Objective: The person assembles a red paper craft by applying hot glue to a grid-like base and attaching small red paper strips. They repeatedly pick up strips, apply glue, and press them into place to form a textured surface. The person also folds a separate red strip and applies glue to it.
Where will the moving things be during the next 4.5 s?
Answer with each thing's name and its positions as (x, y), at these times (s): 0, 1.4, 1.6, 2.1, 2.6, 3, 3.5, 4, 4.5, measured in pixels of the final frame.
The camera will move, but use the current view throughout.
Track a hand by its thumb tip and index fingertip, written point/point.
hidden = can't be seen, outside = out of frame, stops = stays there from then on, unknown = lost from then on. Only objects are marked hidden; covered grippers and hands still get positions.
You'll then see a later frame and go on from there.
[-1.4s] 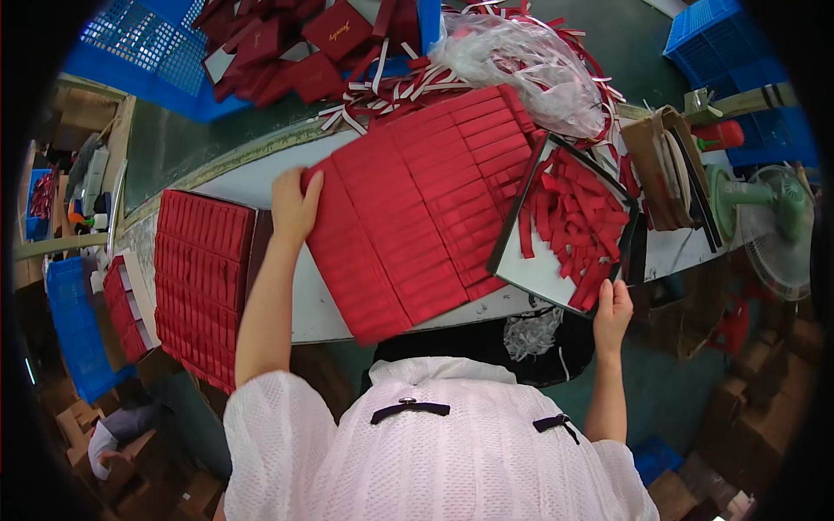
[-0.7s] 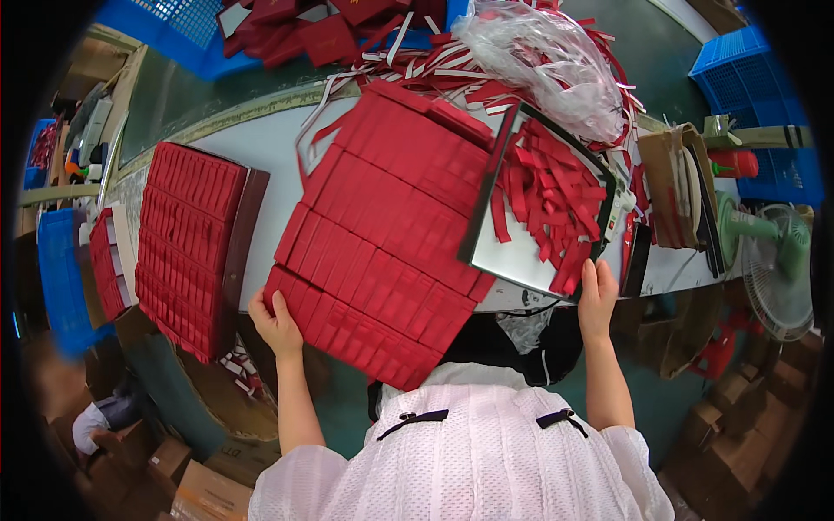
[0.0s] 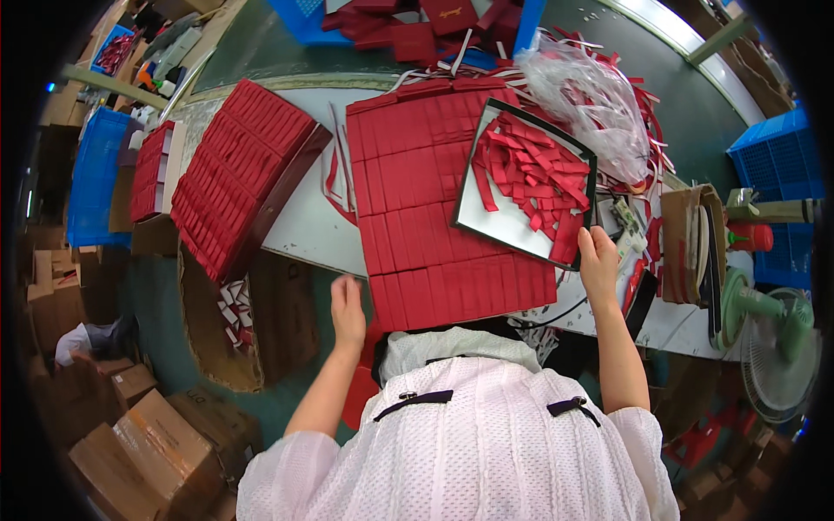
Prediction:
grid of red boxes on a board: (440, 208) (386, 250) (362, 288) (406, 245) (485, 182) (487, 173) (482, 190) (468, 177) (486, 175)
black-rimmed tray of red ribbons: (526, 184) (423, 187) (359, 238) (408, 192) (511, 128) (535, 126) (487, 115) stops
left hand: (351, 279)/(353, 276) (333, 331)/(352, 300) (329, 390)/(332, 358) (339, 324)/(352, 302) (455, 245)/(454, 237) (387, 138)/(376, 109) (381, 183)/(379, 161) (366, 191)/(351, 168) (447, 158)/(461, 139)
right hand: (581, 229)/(586, 248) (501, 166)/(496, 173) (414, 202)/(417, 206) (468, 170)/(474, 179) (568, 125)/(565, 129) (591, 160)/(581, 162) (581, 265)/(588, 279) (582, 219)/(603, 227) (588, 116)/(594, 106)

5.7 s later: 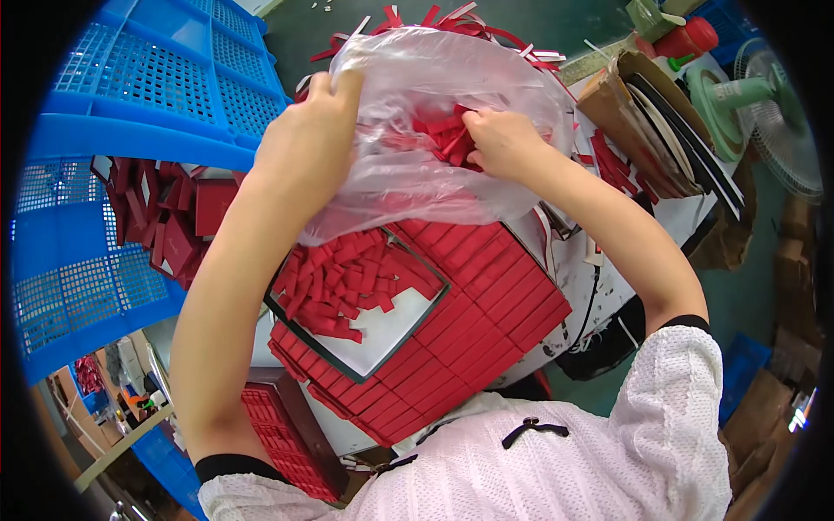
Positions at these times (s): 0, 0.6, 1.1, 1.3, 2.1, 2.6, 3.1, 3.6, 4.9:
clear plastic bag: (430, 130) (424, 157) (450, 130) (449, 146) (436, 194) (430, 185) (406, 229) (424, 216) (497, 94)
large handful of red ribbon strips: (446, 137) (441, 138) (406, 165) (326, 286) hidden hidden hidden hidden hidden
small handful of red ribbon strips: hidden hidden hidden hidden (466, 159) (497, 152) (306, 337) hidden hidden
bunch of red ribbon pieces: (615, 167) (615, 167) (615, 167) (615, 167) (615, 167) (615, 167) (615, 167) (615, 167) (611, 130)
left hand: (334, 144)/(347, 77) (335, 172)/(344, 98) (350, 142)/(347, 98) (337, 153)/(330, 121) (344, 180)/(369, 125) (327, 220)/(338, 148) (286, 218)/(288, 179) (330, 164)/(309, 93) (438, 103)/(431, 40)
right hand: (480, 156)/(463, 111) (460, 144)/(434, 123) (391, 170)/(366, 133) (339, 297)/(313, 283) (474, 164)/(457, 131) (497, 139)/(484, 109) (319, 339)/(297, 317) (447, 392)/(426, 397) (626, 138)/(624, 120)

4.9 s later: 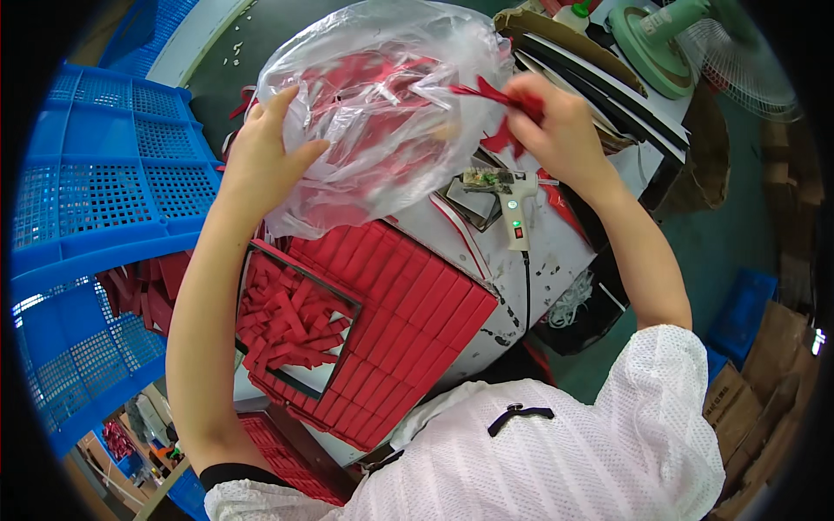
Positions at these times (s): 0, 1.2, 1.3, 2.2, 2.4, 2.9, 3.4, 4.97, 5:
black-rimmed tray of red ribbons: (294, 319) (294, 319) (294, 319) (299, 307) (296, 295) (291, 286) (297, 311) (342, 312) (342, 312)
clear plastic bag: (378, 111) (381, 119) (374, 124) (409, 180) stops
white hot glue gun: (511, 195) (511, 195) (511, 195) (515, 178) (519, 180) (650, 259) (581, 369) (400, 401) (399, 403)
bunch of red ribbon pieces: (508, 107) (391, 79) (391, 79) (391, 79) (391, 79) (391, 79) hidden hidden hidden
left hand: (314, 145)/(294, 87) (282, 145)/(267, 97) (276, 162)/(263, 109) (328, 382)/(315, 373) (322, 369)/(318, 364) (313, 365)/(306, 363) (316, 380)/(303, 375) (360, 417)/(320, 407) (360, 417)/(320, 407)
right hand: (514, 114)/(508, 94) (559, 141)/(557, 138) (548, 146)/(545, 138) (509, 192)/(511, 193) (514, 200)/(518, 196) (613, 288)/(612, 267) (587, 398)/(553, 364) (391, 431)/(391, 422) (391, 431)/(391, 423)

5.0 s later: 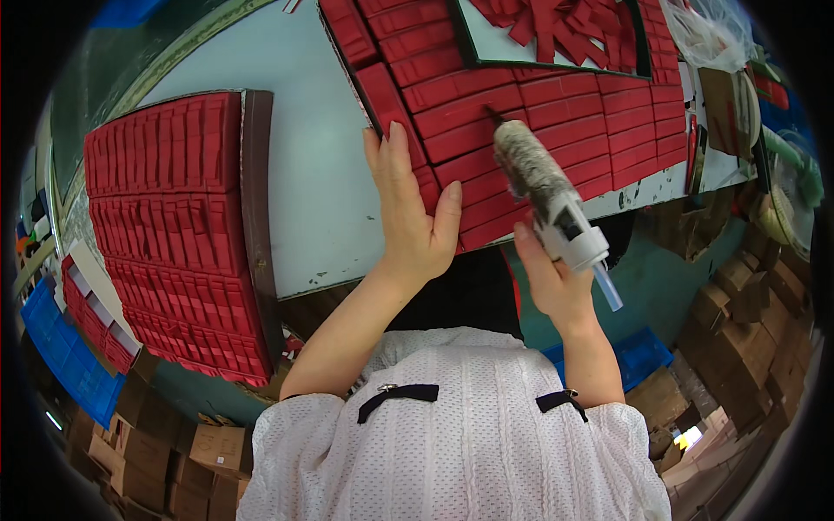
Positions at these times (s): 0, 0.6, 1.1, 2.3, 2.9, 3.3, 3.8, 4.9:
white hot glue gun: (547, 191) (531, 223) (561, 233) (529, 262) (557, 276) (561, 271) (546, 295) (558, 285)
left hand: (455, 186)/(397, 129) (454, 186)/(395, 127) (442, 199)/(373, 140) (449, 220)/(393, 166) (448, 230)/(394, 176) unknown
right hand: (517, 231)/(527, 216) (507, 262)/(514, 244) (534, 277)/(536, 234) (513, 284)/(521, 279) (524, 307)/(533, 284) (537, 291)/(542, 283) (526, 318)/(534, 298) (533, 322)/(534, 284)

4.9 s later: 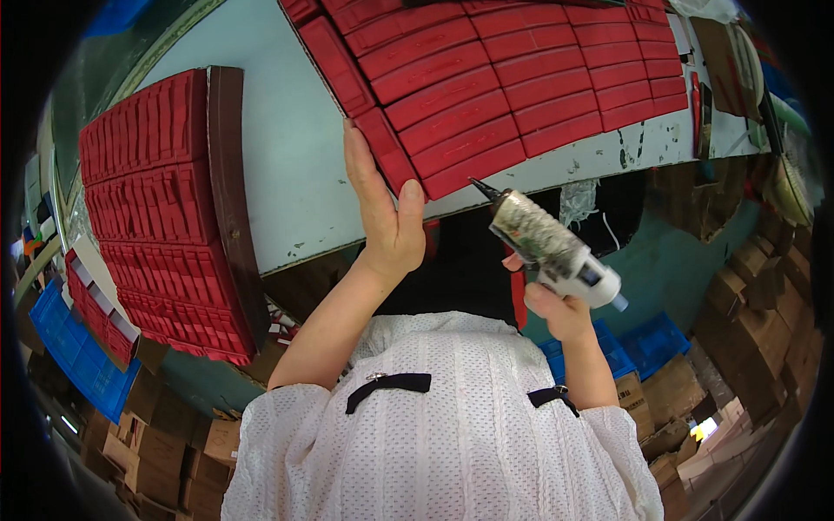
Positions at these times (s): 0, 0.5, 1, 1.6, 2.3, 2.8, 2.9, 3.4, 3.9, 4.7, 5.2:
white hot glue gun: (553, 247) (531, 259) (660, 210) (688, 61) (688, 43) stops
red ribbon strip: hidden hidden hidden hidden outside (434, 42) (434, 43) (430, 43) (422, 49) (429, 40) (429, 40)
red ribbon strip: hidden hidden hidden hidden hidden hidden hidden hidden hidden outside (446, 72)
right hand: (525, 290)/(524, 247) (528, 270)/(532, 263) (670, 247)/(630, 216) (703, 67)/(702, 75) (474, 22)/(492, 2) (528, 15)/(529, 17) (526, 19)/(527, 21) (462, 46)/(501, 36) unknown

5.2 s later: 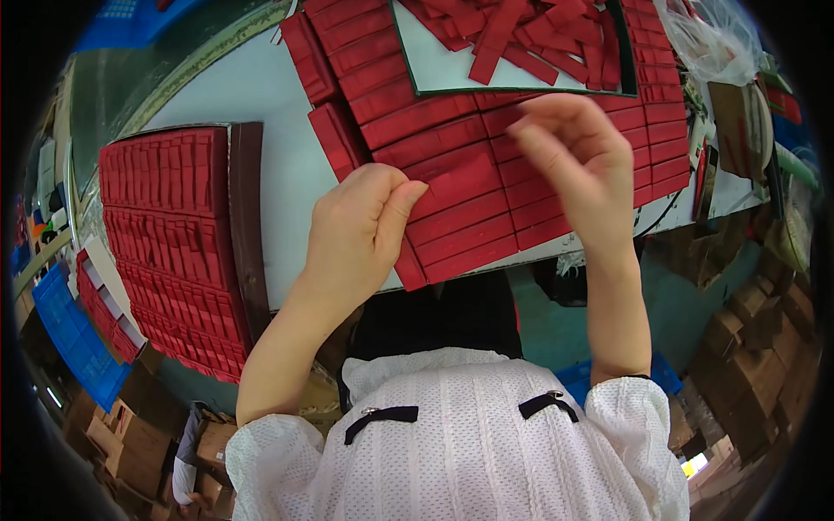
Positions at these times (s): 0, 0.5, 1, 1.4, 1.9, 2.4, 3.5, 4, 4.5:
red ribbon strip: hidden hidden hidden hidden (460, 28) (472, 137) (450, 190) (450, 188) (452, 183)
left hand: (418, 188)/(402, 195) (421, 170)/(393, 179) (407, 180)/(388, 192) (399, 187)/(412, 159) (391, 209)/(422, 175) (434, 153)/(443, 172) (419, 198)/(406, 207) (413, 205)/(399, 211) (412, 219)/(470, 178)
right hand: (525, 132)/(527, 113) (505, 142)/(524, 124) (481, 151)/(516, 126) (486, 145)/(511, 126) (479, 36)/(508, 36) (527, 147)/(554, 115) (489, 174)/(520, 140) (491, 171)/(518, 138) (512, 56)/(525, 51)

